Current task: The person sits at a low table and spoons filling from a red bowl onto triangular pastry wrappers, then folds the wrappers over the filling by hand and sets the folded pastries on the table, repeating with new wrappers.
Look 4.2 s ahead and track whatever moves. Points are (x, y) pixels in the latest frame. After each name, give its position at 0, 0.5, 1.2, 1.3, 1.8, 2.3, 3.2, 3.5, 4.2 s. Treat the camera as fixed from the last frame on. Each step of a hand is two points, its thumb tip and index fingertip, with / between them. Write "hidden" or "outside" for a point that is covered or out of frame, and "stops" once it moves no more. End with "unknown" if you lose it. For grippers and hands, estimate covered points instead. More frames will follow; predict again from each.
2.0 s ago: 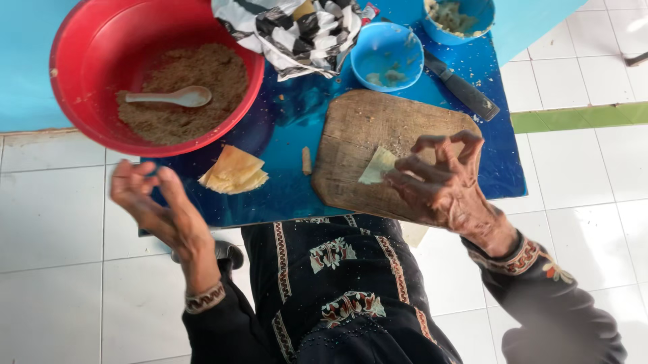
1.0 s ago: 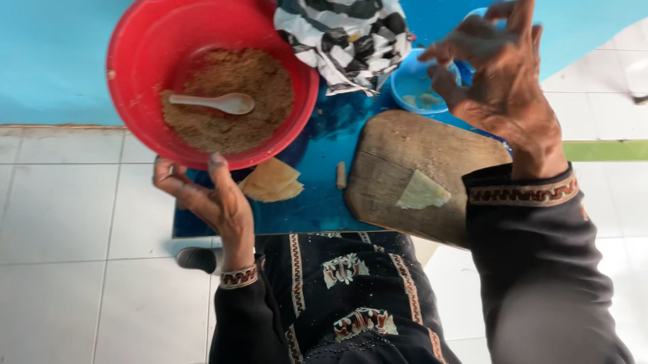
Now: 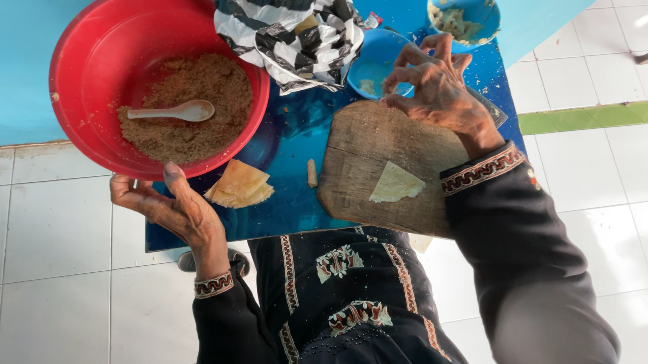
red plastic bowl: (159, 81) (163, 86) (165, 87) (165, 87) (165, 87) (165, 87) (178, 79) stops
white plastic spoon: (176, 111) (176, 111) (176, 111) (176, 111) (176, 111) (176, 111) (176, 111) (164, 99) (207, 107)
left hand: (172, 165)/(140, 169) (170, 163)/(139, 167) (381, 205)/(373, 192) (382, 203)/(375, 190) (380, 207)/(374, 195) (380, 208)/(375, 194) (179, 159)/(126, 156) (188, 162)/(131, 159) (194, 162)/(133, 160)
right hand: (384, 110)/(392, 97) (395, 183)/(397, 170) (407, 190)/(402, 177) (413, 184)/(408, 168) (399, 196)/(387, 174) (406, 172)/(404, 159) (274, 151)/(272, 139) (166, 102)/(164, 85) (197, 101)/(202, 90)

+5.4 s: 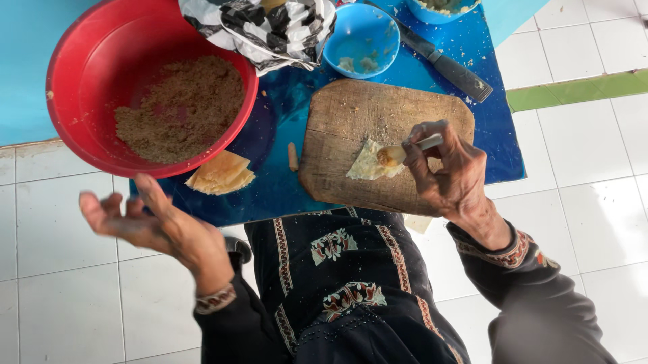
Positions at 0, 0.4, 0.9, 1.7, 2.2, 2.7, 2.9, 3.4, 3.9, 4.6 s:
white plastic spoon: (407, 150) (396, 163) (427, 137) (197, 123) stops
pastry wrapper: (373, 164) (368, 163) (375, 164) (380, 168) (381, 162) (380, 158) (379, 158) (379, 154) stops
left hand: (147, 177)/(97, 189) (355, 187)/(344, 177) (356, 179)/(349, 172) (356, 175)/(350, 174) (369, 175)/(364, 167) (377, 175)/(371, 167) (374, 182)/(371, 174) (368, 173)/(369, 167) (370, 172)/(370, 166) (366, 167)/(368, 157)
right hand: (407, 144)/(417, 137) (394, 171)/(397, 163) (449, 134)/(445, 131) (324, 107)/(307, 78) (399, 178)/(407, 159) (393, 177)/(390, 165) (387, 178)/(389, 166) (385, 190)/(384, 163) (383, 188)/(382, 164) (376, 165)/(378, 154)

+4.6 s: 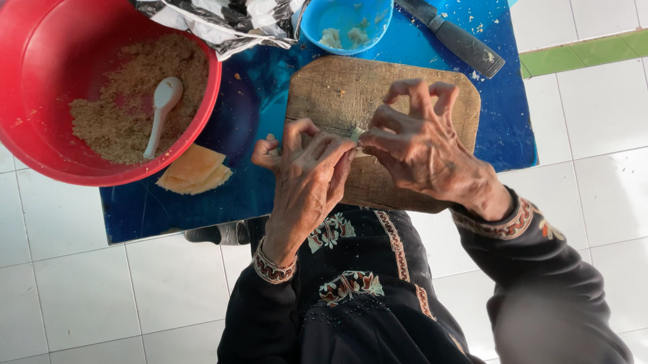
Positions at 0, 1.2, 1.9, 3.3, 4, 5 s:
pastry wrapper: (358, 143) (357, 141) (358, 143) hidden (254, 133) (254, 133)
left hand: (350, 158)/(352, 147) (351, 155)/(354, 143) (354, 153)/(355, 138) (129, 183)/(94, 183) (177, 166)/(150, 169) (190, 179)/(142, 162)
right hand: (362, 155)/(364, 143) (358, 146)/(363, 134) (360, 159)/(366, 135) (311, 162)/(302, 144) (273, 59)/(244, 38) (194, 167)/(181, 158)

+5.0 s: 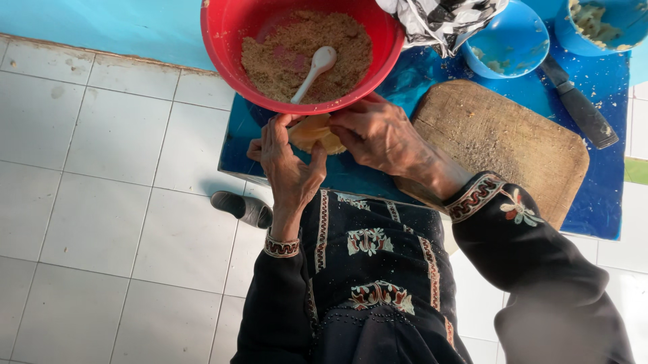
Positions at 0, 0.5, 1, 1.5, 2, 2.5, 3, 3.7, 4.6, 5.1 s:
pastry wrapper: (317, 129) (329, 122) (457, 130) (469, 186) (467, 178) (465, 178) (466, 179) (468, 181) stops
left hand: (322, 142)/(296, 113) (317, 138)/(296, 116) (317, 140)/(299, 120) (456, 208)/(460, 190) (451, 183)/(450, 161) (449, 184)/(449, 160) (450, 185)/(451, 161) (450, 186)/(452, 161) (451, 191)/(452, 177) (448, 193)/(450, 177)
right hand: (338, 132)/(331, 121) (347, 119)/(341, 122) (474, 144)/(469, 137) (473, 224)/(485, 202) (488, 91)/(491, 62) (474, 93)/(477, 51) (478, 98)/(489, 75) (494, 140)/(507, 116) (487, 194)/(484, 172) (479, 209)/(467, 184)

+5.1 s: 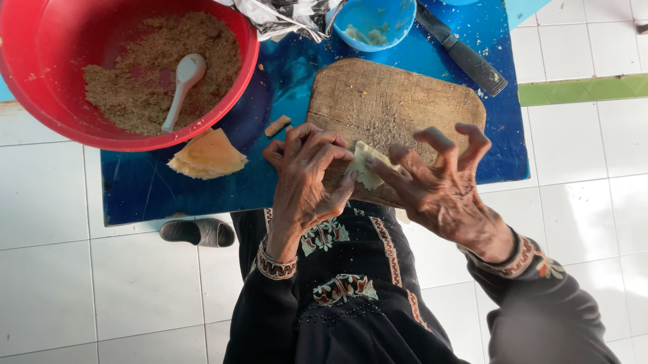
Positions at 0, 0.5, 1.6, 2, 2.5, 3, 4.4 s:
white plastic spoon: (182, 88) (182, 88) (147, 29) (158, 43) (179, 71) (170, 46) (335, 71)
left hand: (353, 177)/(348, 162) (352, 172)/(342, 156) (350, 176)/(332, 134) (343, 164)/(330, 125) (345, 167)/(329, 131) (343, 166)/(332, 142) (348, 172)/(340, 154)
right hand: (390, 184)/(368, 164) (349, 144)/(337, 124) (148, 46)/(144, 31) (161, 63)/(149, 52) (148, 56)/(172, 67) outside/(171, 17) (386, 27)/(366, 57)

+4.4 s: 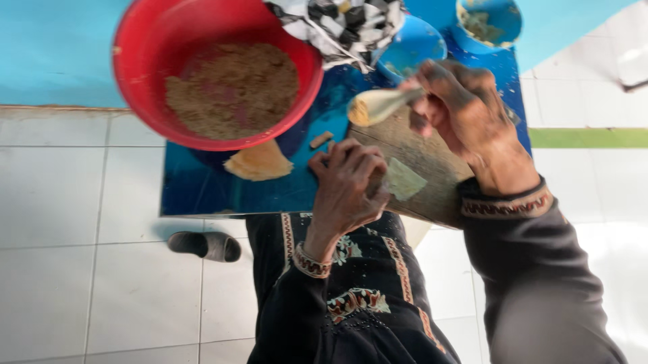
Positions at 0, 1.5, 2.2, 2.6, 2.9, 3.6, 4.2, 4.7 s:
white plastic spoon: (385, 102) (424, 181) (421, 123) (245, 88) stops
left hand: (387, 189)/(382, 172) (387, 196)/(385, 174) (384, 195)/(384, 173) (384, 196)/(383, 172) (385, 193)/(385, 172) (391, 197)/(396, 187) (392, 191)/(391, 173) (393, 200)/(399, 186)
right hand: (436, 71)/(417, 92) (460, 196)/(451, 184) (486, 113)/(466, 129) (352, 134)/(348, 108) (431, 190)/(436, 177) (422, 197)/(427, 185) (410, 196)/(417, 182) (413, 197)/(413, 186)

